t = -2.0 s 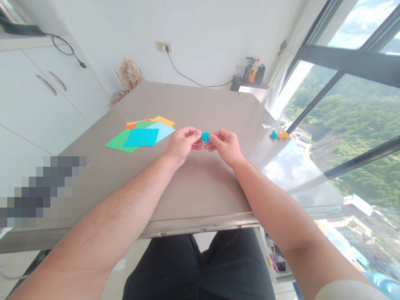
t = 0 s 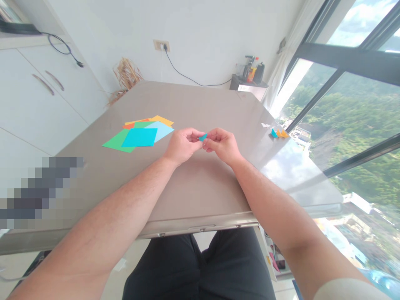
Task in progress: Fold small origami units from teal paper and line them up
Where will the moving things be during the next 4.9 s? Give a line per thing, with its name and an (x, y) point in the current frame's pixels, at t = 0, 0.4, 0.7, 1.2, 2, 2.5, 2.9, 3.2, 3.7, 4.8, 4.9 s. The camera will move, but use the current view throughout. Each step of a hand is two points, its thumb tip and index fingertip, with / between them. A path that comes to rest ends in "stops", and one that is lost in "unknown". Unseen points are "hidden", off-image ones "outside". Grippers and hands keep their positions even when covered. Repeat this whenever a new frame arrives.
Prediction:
left hand: (209, 143)/(206, 137) (208, 143)/(207, 137) (207, 144)/(207, 137) (204, 144)/(207, 138) (208, 141)/(206, 135) (202, 140)/(201, 134) (201, 140)/(201, 136) (200, 141)/(201, 137) (204, 135)/(200, 130) stops
right hand: (203, 141)/(206, 140) (203, 142)/(207, 141) (205, 142)/(207, 141) (207, 143)/(206, 141) (209, 141)/(207, 138) (206, 142)/(200, 143) (204, 143)/(200, 146) (205, 145)/(199, 146) (206, 143)/(199, 139) stops

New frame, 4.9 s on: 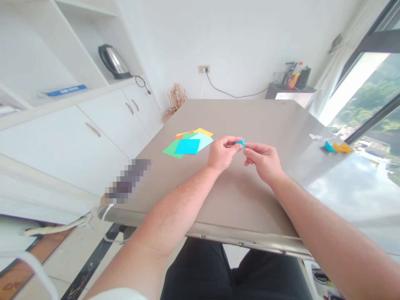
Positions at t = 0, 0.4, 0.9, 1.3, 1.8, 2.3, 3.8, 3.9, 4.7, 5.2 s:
left hand: (244, 145)/(242, 140) (247, 148)/(247, 143) (252, 147)/(247, 142) (245, 146)/(243, 140) (244, 144)/(241, 140) (244, 142)/(241, 143) (250, 147)/(243, 147) (252, 149)/(246, 149) (249, 151)/(241, 158) (243, 145)/(239, 146)

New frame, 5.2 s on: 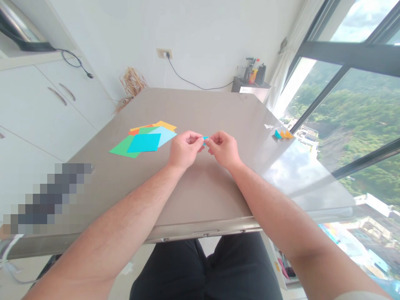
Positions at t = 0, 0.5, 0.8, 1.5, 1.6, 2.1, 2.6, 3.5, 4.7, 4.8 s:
left hand: (205, 138)/(202, 139) (205, 146)/(207, 149) (205, 145)/(207, 148) (206, 144)/(207, 145) (204, 143)/(206, 144) (208, 140)/(204, 144) (209, 142)/(203, 146) (207, 138)/(204, 147) (203, 141)/(203, 147) (206, 143)/(204, 149)

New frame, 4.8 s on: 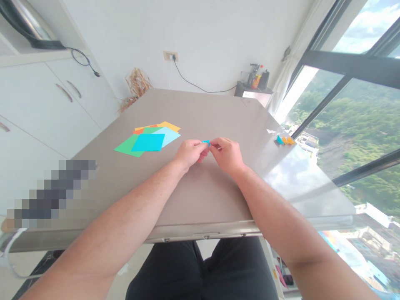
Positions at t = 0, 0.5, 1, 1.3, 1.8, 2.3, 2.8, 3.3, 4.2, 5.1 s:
small folded teal origami unit: (206, 142) (209, 145) (208, 152) (207, 153) (207, 144) (205, 143) (204, 142) (206, 139) (207, 143) (208, 143)
left hand: (209, 145)/(207, 151) (210, 144)/(208, 140) (209, 148)/(208, 148) (210, 149)/(207, 149) (203, 139)/(200, 139) (201, 135)/(196, 138) (200, 134)/(196, 138) (205, 139)/(201, 135) (207, 142)/(204, 139) (210, 143)/(207, 141)
right hand: (212, 147)/(210, 148) (212, 146)/(209, 147) (209, 149)/(212, 152) (209, 150)/(212, 151) (213, 144)/(218, 144) (215, 146)/(210, 146) (207, 148)/(209, 150) (208, 145)/(212, 148) (208, 146)/(210, 149) (210, 146)/(215, 153)

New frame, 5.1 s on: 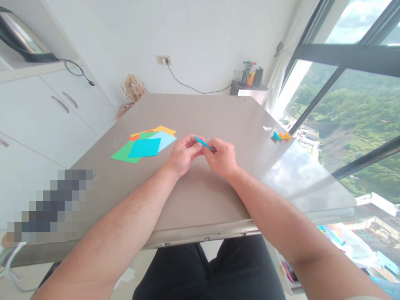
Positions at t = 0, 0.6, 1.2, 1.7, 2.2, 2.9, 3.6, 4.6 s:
left hand: (205, 144)/(202, 142) (206, 141)/(201, 145) (202, 139)/(199, 144) (206, 145)/(201, 149) (203, 148)/(200, 152) (204, 144)/(201, 147) (205, 147)/(202, 149) (200, 141)/(198, 139)

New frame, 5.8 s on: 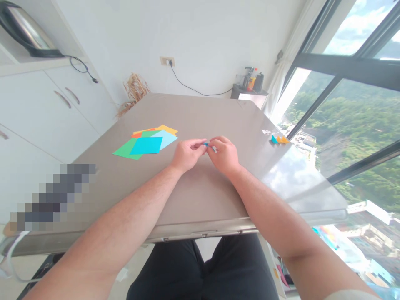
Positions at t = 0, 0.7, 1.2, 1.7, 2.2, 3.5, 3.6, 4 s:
small folded teal origami unit: (207, 145) (207, 145) (207, 145) (204, 144) (202, 143) (271, 138) stops
left hand: (208, 147)/(208, 140) (208, 146)/(209, 143) (207, 146)/(207, 141) (204, 145)/(205, 141) (201, 143)/(202, 139) (209, 150)/(207, 152) stops
right hand: (209, 147)/(207, 149) (210, 146)/(207, 150) (207, 147)/(206, 149) (207, 148)/(206, 151) (207, 148)/(206, 149) (275, 144)/(272, 143) stops

